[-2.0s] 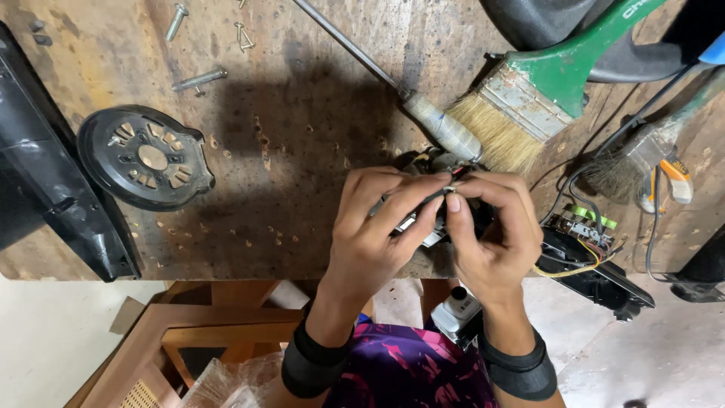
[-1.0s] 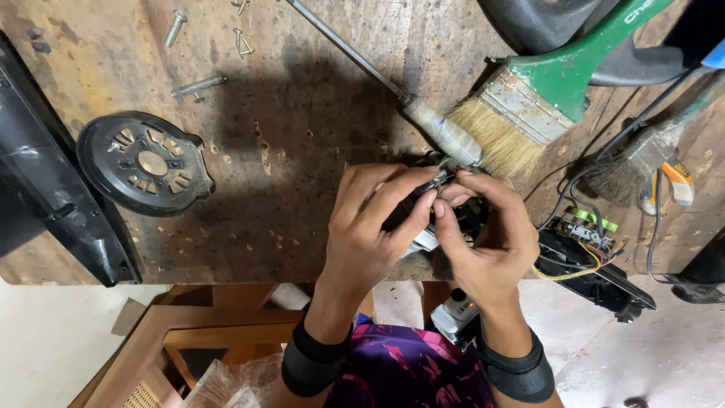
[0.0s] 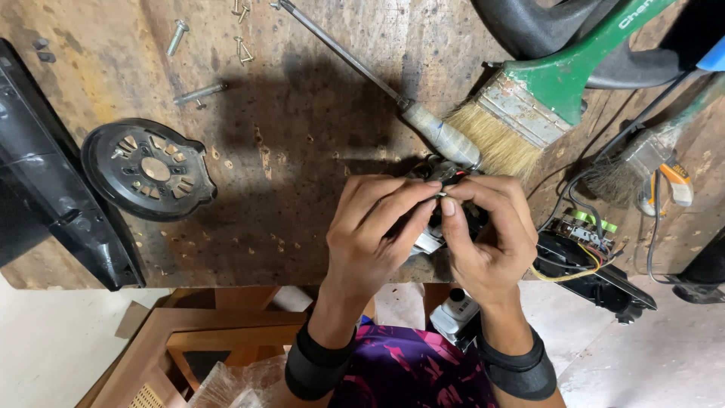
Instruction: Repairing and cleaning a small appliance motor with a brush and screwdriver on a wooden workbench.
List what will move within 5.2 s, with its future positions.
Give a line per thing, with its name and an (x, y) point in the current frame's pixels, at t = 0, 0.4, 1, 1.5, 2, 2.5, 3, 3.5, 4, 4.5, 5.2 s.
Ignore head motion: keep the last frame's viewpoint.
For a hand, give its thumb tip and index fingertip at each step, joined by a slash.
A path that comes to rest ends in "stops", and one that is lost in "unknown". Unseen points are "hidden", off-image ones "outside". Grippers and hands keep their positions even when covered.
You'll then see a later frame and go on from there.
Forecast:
green-handled paintbrush: (548, 87) (548, 87) (548, 87) (548, 87) (655, 212) (591, 282) (590, 314) (595, 313) (603, 309) (590, 315) (629, 254)
small motor assembly with black wired part: (431, 210) (432, 210) (427, 203) (427, 208) (424, 214) (421, 216) (416, 221) (421, 220) (420, 216) (414, 225) (424, 220)
left hand: (431, 203)/(432, 184) (434, 199)/(436, 183) (429, 196)/(423, 168) (423, 203)/(426, 174) (438, 211)/(427, 184) (416, 216)/(417, 202) (420, 214)/(418, 198) (425, 213)/(414, 197) (430, 207)/(408, 184) (422, 211)/(415, 183) (438, 227)/(437, 214)
right hand: (446, 198)/(458, 188) (446, 200)/(456, 191) (503, 181)/(503, 174) (509, 123)/(589, 79) (582, 209)/(642, 181) (577, 253)/(575, 244) (549, 256)/(549, 269) (557, 245)/(576, 255) (570, 254)/(581, 256) (544, 258)/(550, 268) (568, 220)/(622, 218)

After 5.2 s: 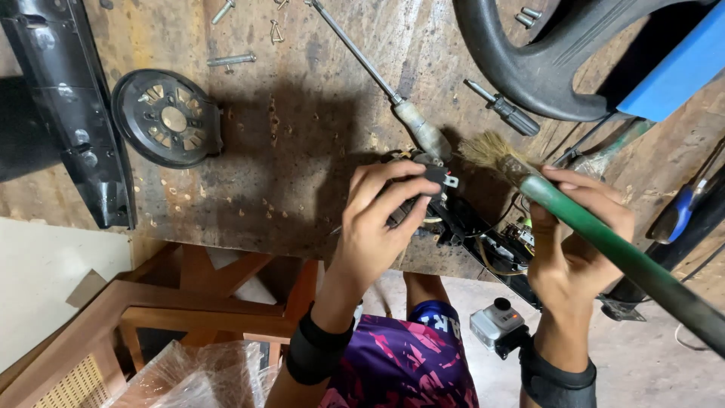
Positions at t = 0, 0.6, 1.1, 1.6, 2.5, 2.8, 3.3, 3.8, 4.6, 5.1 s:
green-handled paintbrush: (578, 218) (556, 234) (542, 220) (563, 233) (551, 206) (501, 201) (506, 190) (466, 169) (443, 170) (527, 202)
small motor assembly with black wired part: (417, 189) (405, 199) (411, 193) (407, 188) (388, 200) (384, 204) (384, 205) (392, 199) (389, 197) (394, 202)
left hand: (428, 198)/(430, 183) (430, 206)/(411, 183) (432, 198)/(411, 181) (390, 178)/(386, 170) (396, 191)/(394, 182) (393, 191)/(392, 188) (388, 188)/(387, 180) (389, 171)/(387, 169) (388, 171)/(388, 168) (392, 178)/(390, 172)
right hand: (534, 195)/(573, 191) (506, 215)/(527, 203) (511, 198)/(523, 187) (506, 205)/(520, 201) (485, 199)/(529, 186) (448, 185)/(479, 188) (464, 172)/(506, 188) (436, 167)/(470, 179) (422, 194)/(449, 175) (487, 212)/(509, 159)

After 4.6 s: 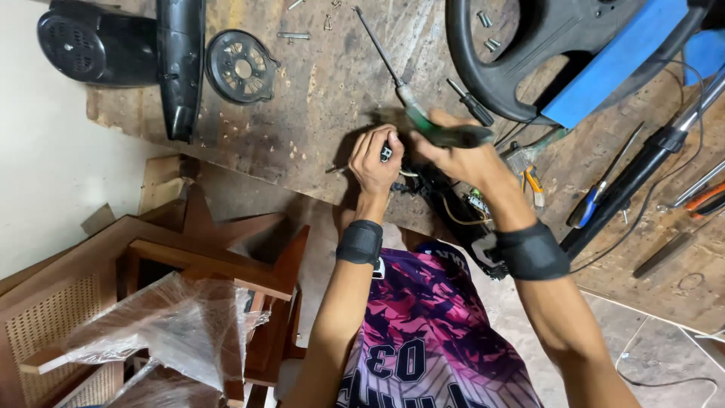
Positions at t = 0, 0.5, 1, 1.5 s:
green-handled paintbrush: (431, 127) (481, 142) (455, 136) (497, 138)
right hand: (415, 140)/(434, 131) (457, 142)/(472, 111) (434, 123)/(440, 91) (480, 146)/(487, 122)

